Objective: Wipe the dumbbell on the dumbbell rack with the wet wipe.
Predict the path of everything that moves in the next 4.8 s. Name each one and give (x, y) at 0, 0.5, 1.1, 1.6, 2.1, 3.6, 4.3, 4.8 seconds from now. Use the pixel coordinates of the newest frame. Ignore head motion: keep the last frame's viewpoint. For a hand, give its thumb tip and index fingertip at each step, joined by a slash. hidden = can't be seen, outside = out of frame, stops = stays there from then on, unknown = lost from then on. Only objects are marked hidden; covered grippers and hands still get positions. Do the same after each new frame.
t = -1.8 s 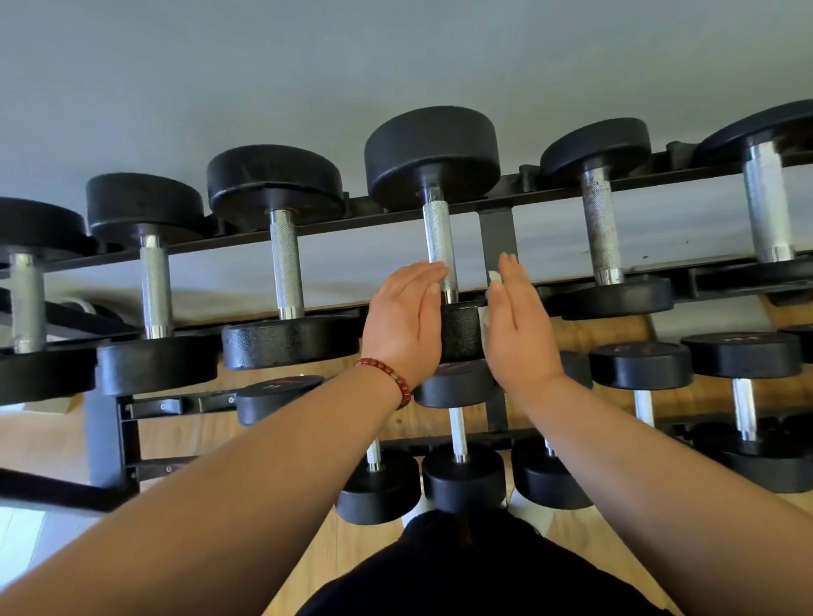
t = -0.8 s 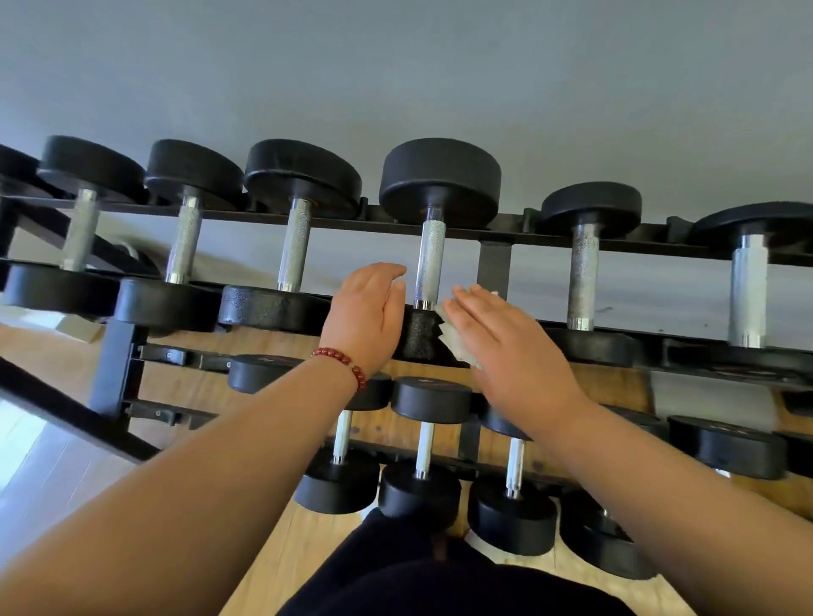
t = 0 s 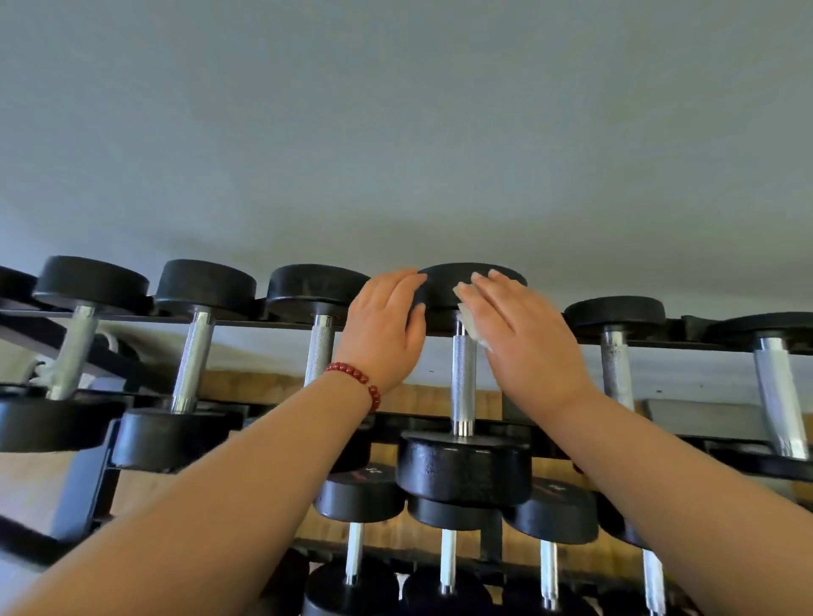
white wet wipe: (471, 323) (476, 295) (475, 299) (505, 279) (502, 285) (465, 271) (449, 273) (454, 273)
left hand: (415, 306)/(416, 278) (432, 271)/(441, 258) (429, 273)/(442, 266) (427, 274)/(442, 265) (428, 273)/(439, 264) (409, 291)/(419, 262) (403, 297)/(413, 265) (410, 294)/(411, 264)
right hand: (492, 329)/(470, 287) (487, 339)/(469, 273) (460, 316)/(478, 269) (495, 277)/(512, 248) (489, 286)/(508, 253) (478, 300)/(439, 279) (447, 306)/(426, 292) (450, 291)/(439, 265)

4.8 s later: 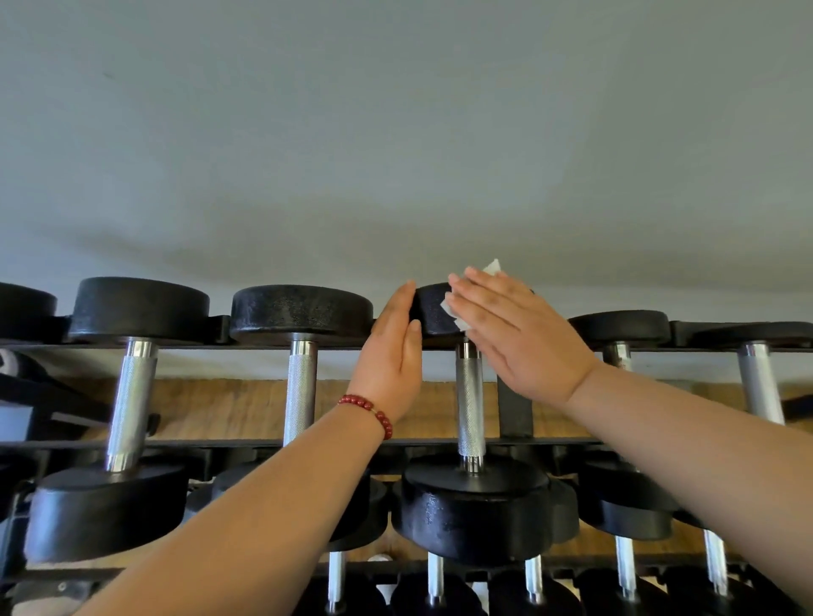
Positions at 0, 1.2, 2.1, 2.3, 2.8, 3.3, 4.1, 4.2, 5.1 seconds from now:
white wet wipe: (470, 297) (533, 358) (653, 365) (645, 360) (630, 374) (633, 373) (639, 391) (649, 395) (625, 372)
left hand: (414, 319)/(410, 281) (507, 381)/(488, 331) (641, 418)/(612, 369) (634, 408)/(607, 363) (630, 412)/(603, 374) (613, 421)/(595, 400) (615, 429)/(591, 407) (620, 429)/(590, 407) (612, 431)/(595, 408)
right hand: (468, 320)/(449, 287) (558, 384)/(533, 331) (659, 422)/(634, 376) (662, 419)/(634, 369) (665, 396)/(625, 362) (649, 409)/(615, 383) (654, 414)/(625, 387) (659, 403)/(632, 369) (619, 348)/(609, 366)

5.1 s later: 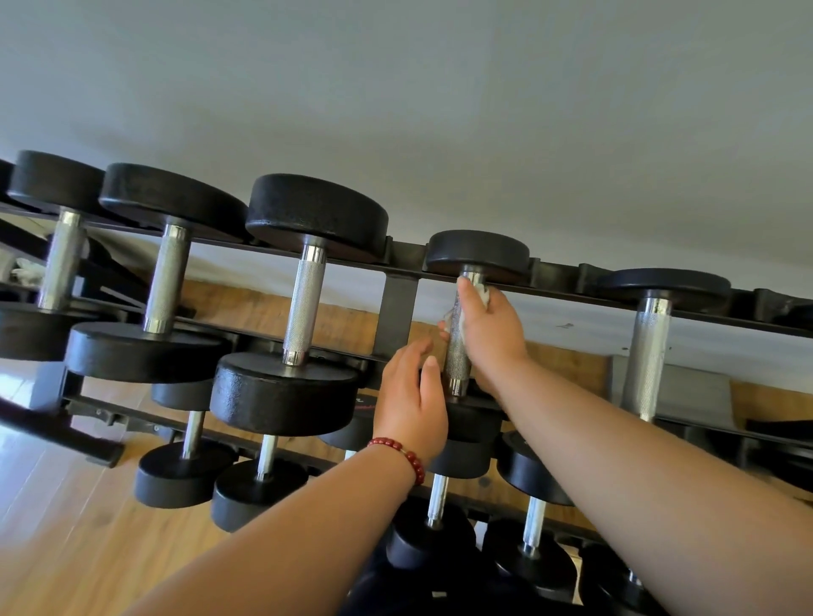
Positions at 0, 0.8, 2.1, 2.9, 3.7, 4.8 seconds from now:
white wet wipe: (470, 302) (470, 313) (468, 302) (468, 294) (466, 347) (459, 350)
right hand: (464, 274)/(457, 294) (432, 314)/(444, 318) (446, 280)/(452, 295) (440, 291)/(448, 293) (422, 351)/(437, 342) (446, 336)/(468, 329)

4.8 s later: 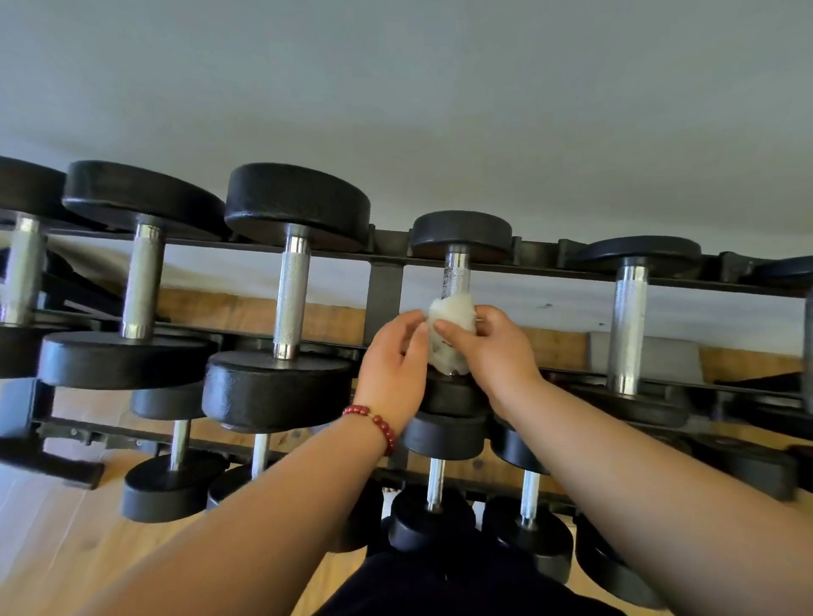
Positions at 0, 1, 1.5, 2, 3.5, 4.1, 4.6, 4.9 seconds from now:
white wet wipe: (450, 330) (457, 307) (456, 293) (458, 279) (471, 307) (455, 274) (465, 294) (461, 276)
left hand: (423, 323)/(433, 311) (475, 297)/(456, 298) (475, 276)/(454, 294) (491, 278)/(478, 301) (504, 260)/(480, 279) (489, 288)/(467, 287) (456, 255)/(467, 281) (476, 258)/(467, 287)
right hand: (436, 317)/(457, 309) (492, 325)/(492, 305) (485, 343)/(474, 339) (486, 346)/(472, 345) (490, 348)/(473, 355) stops

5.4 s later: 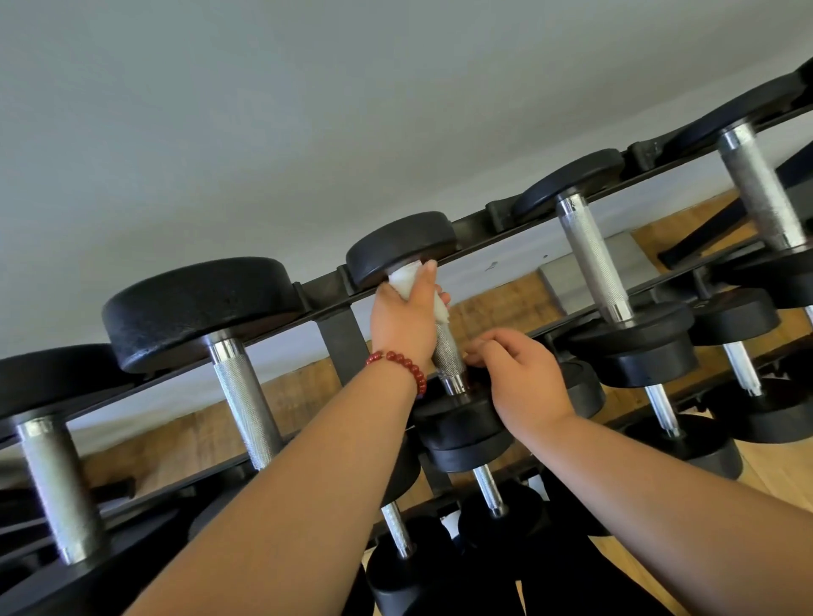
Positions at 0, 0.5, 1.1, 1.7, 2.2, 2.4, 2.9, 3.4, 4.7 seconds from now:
white wet wipe: (415, 286) (426, 309) (435, 331) (442, 357) (445, 369) (447, 359) (447, 366) (455, 423) (498, 402)
left hand: (430, 258)/(425, 281) (449, 295)/(433, 317) (453, 302)/(443, 323) (477, 359)/(444, 357) (467, 374)/(455, 369) (494, 359)/(461, 357) (470, 358)/(453, 367) (459, 412)/(460, 375) (513, 410)/(482, 370)
right hand: (482, 346)/(468, 360) (481, 344)/(467, 358) (477, 353)/(468, 370) (474, 386)/(484, 374) (479, 389)/(483, 368) (483, 394)/(483, 369) (474, 387)/(482, 371) (489, 388)/(493, 349) (506, 389)/(495, 343)

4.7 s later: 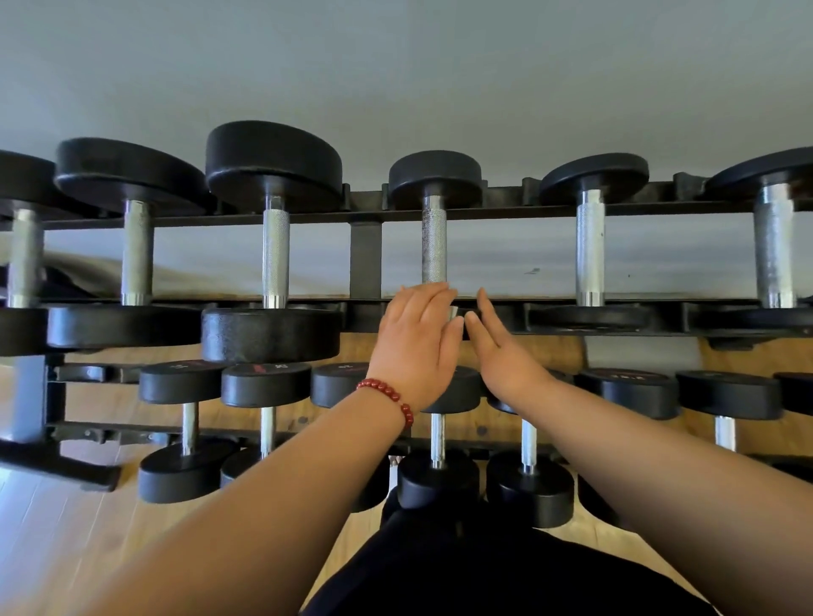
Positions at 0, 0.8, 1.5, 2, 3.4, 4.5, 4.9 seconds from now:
white wet wipe: (451, 314) (406, 319) (425, 312) (441, 288) hidden (385, 183) (393, 184)
left hand: (456, 316)/(452, 292) (388, 307)/(407, 289) (397, 295)/(420, 286) (395, 265)/(417, 259) (410, 253)/(411, 245) (409, 252)/(412, 245) (418, 250)/(412, 242)
right hand: (463, 312)/(476, 285) (408, 344)/(400, 317) (442, 347)/(418, 313) (454, 304)/(440, 275) (404, 181)/(395, 170) (390, 176)/(389, 173) (389, 174)/(381, 170)

